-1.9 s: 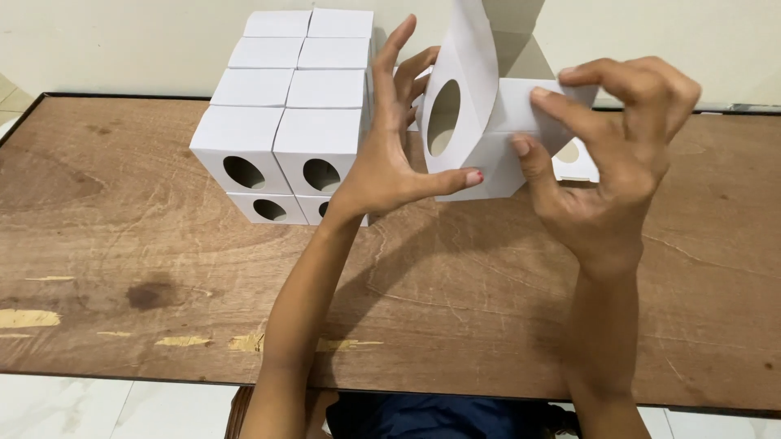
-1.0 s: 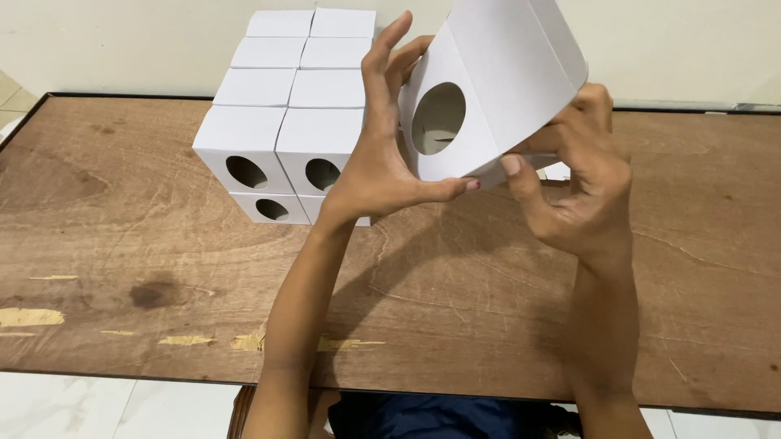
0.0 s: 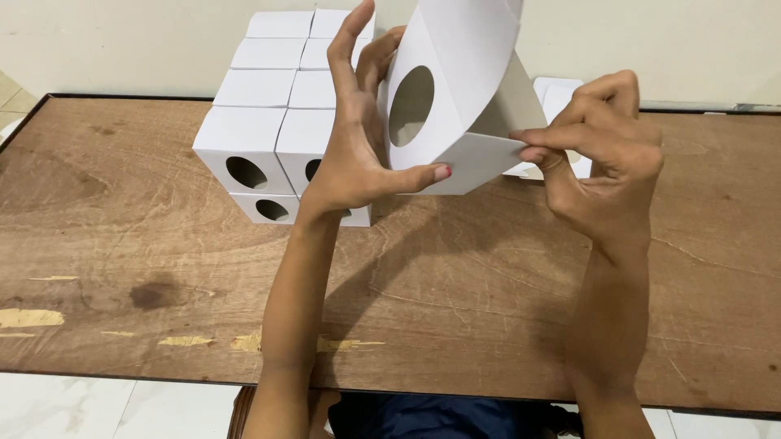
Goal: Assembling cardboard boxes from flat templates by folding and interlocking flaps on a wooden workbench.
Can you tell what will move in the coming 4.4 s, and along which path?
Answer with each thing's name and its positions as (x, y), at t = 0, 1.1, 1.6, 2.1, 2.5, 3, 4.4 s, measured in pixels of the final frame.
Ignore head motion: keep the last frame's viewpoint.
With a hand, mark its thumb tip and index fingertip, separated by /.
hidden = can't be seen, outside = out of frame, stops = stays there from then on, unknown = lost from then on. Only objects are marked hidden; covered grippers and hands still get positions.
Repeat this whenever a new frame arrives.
white cardboard box with oval window: (458, 110) (477, 124) (479, 124) (470, 147) (458, 181) (465, 203) (457, 180)
left hand: (446, 170)/(361, 8) (459, 189)/(401, 22) (454, 185)/(404, 23) (438, 206)/(441, 52) (408, 220)/(464, 109) (421, 241)/(481, 138) (409, 227)/(468, 116)
right hand: (520, 138)/(521, 134) (521, 154)/(529, 148) (518, 151)/(526, 147) (569, 110)/(597, 72) (505, 149)/(518, 124) (501, 149)/(499, 111) (520, 137)/(517, 140)

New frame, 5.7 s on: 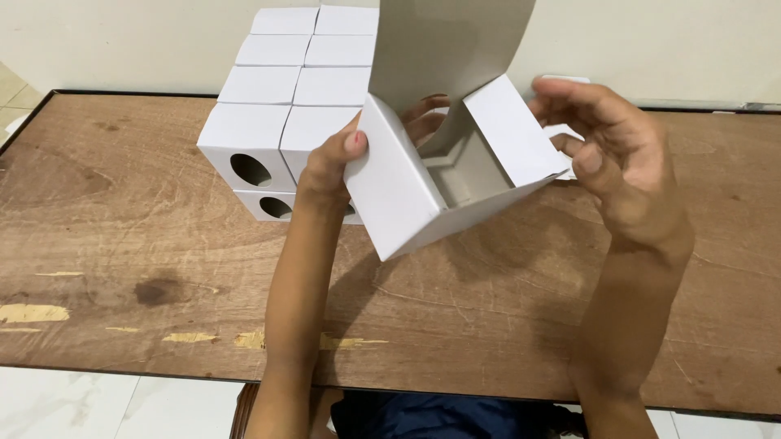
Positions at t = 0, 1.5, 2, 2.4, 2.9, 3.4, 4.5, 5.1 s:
white cardboard box with oval window: (449, 156) (475, 169) (499, 103) (485, 79) (477, 90) (470, 83) (477, 95) (476, 99)
left hand: (365, 141)/(432, 91) (444, 186)/(470, 117) (417, 119)/(419, 15) (466, 107)/(409, 16) (465, 139)/(397, 27) (475, 162)/(423, 43) (487, 162)/(433, 61) (477, 137)/(422, 58)
right hand: (576, 149)/(541, 89) (571, 241)/(518, 149) (491, 174)/(532, 108) (481, 123)/(499, 91) (471, 130)/(502, 126) (506, 208)/(531, 136) (549, 121)/(559, 113) (544, 107)/(550, 91)

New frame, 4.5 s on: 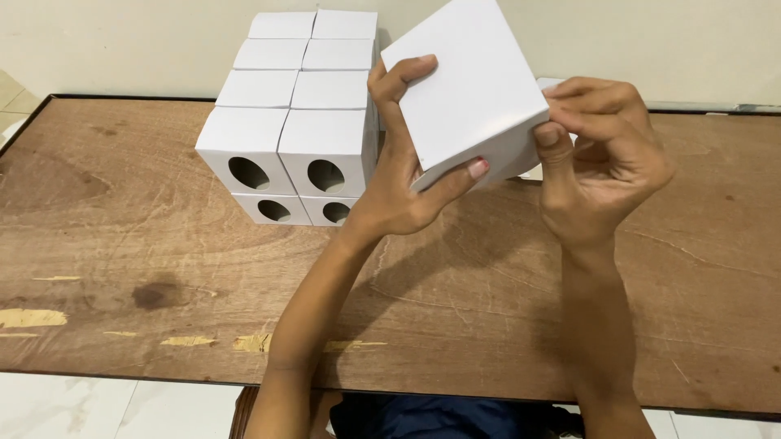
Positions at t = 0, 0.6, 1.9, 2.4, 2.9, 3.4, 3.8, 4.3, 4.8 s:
white cardboard box with oval window: (470, 98) (469, 101) (450, 85) (504, 80) (502, 110) (504, 125) (496, 131) (492, 139) (479, 141)
left hand: (480, 164)/(426, 65) (470, 139)/(415, 62) (413, 84)/(385, 73) (465, 112)/(425, 78) (454, 121)/(457, 52) (463, 135)/(466, 67) (453, 114)/(465, 81) (468, 116)/(475, 105) (464, 110)/(463, 116)
right hand: (541, 123)/(550, 114) (535, 109)/(541, 93) (472, 169)/(539, 31) (498, 156)/(528, 75) (522, 151)/(529, 96) (532, 143)/(531, 110) (501, 145)/(518, 108) (498, 124)/(505, 113) (504, 116)/(502, 113)

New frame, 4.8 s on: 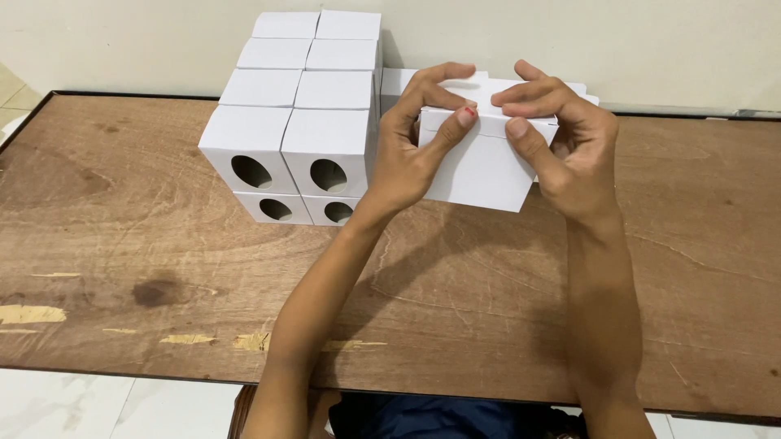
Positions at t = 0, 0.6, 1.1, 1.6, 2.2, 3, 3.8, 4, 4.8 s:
white cardboard box with oval window: (484, 143) (487, 143) (493, 131) (493, 140) (493, 158) (496, 216) (492, 217) (501, 217) (507, 163)
left hand: (470, 112)/(469, 118) (453, 98)/(469, 108) (457, 97)/(452, 59) (475, 126)/(468, 57) (457, 124)/(467, 62) (457, 121)/(443, 143) (450, 132)/(487, 114) (449, 129)/(486, 114) (480, 196)/(475, 65)
right hand: (510, 118)/(507, 114) (533, 107)/(521, 110) (541, 97)/(531, 80) (542, 104)/(540, 84) (554, 98)/(571, 57) (523, 152)/(536, 152) (555, 141)/(524, 123) (560, 139)/(539, 99) (543, 159)/(560, 127)

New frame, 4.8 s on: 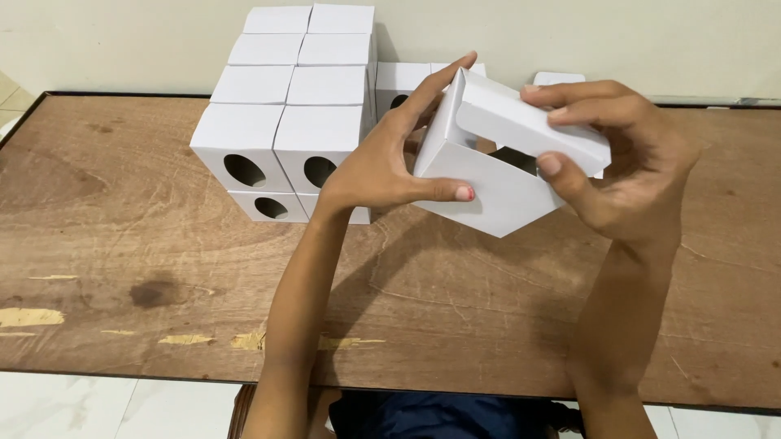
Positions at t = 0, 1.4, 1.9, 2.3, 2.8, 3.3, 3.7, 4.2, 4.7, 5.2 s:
white cardboard box with oval window: (503, 156) (472, 138) (472, 103) (496, 76) (471, 66) (460, 44) (429, 60) (410, 43) (402, 41) (400, 37)
left hand: (475, 190)/(470, 55) (480, 157)/(465, 46) (448, 113)/(415, 9) (450, 84)/(410, 25) (447, 116)/(460, 79) (417, 90)/(423, 60) (443, 118)/(394, 88) (434, 100)/(393, 94) (428, 98)/(393, 89) (427, 95)/(397, 88)
right hand: (540, 152)/(557, 119) (494, 135)/(478, 116) (534, 118)/(536, 103) (518, 123)/(604, 13) (537, 90)/(575, 23) (509, 85)/(523, 74) (459, 100)/(471, 84) (435, 84)/(441, 70) (422, 79)/(439, 69) (418, 75)/(439, 68)

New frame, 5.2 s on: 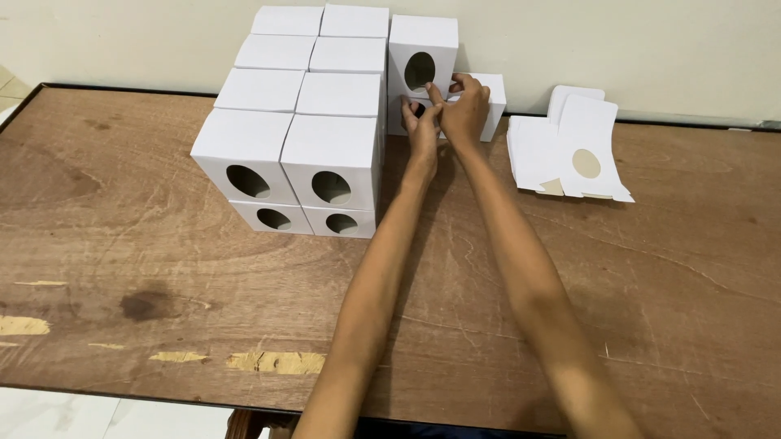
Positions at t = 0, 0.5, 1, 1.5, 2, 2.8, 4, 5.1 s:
flat white box template: (572, 151) (572, 151) (572, 151) (572, 151) (572, 151) (559, 128) (605, 142) (634, 159)
left hand: (437, 105)/(405, 96) (438, 105)/(405, 96) (438, 106)/(405, 95) (431, 110)/(408, 100) (442, 124)/(449, 117) (505, 163)/(488, 146) (516, 168)/(499, 148) (523, 177)/(501, 140)
right hand: (428, 84)/(450, 78) (430, 83)/(447, 81) (426, 85)/(444, 84) (428, 89)/(455, 76) (451, 118)/(450, 114) (541, 151)/(562, 148) (590, 177)/(604, 174) (631, 189)/(628, 188)

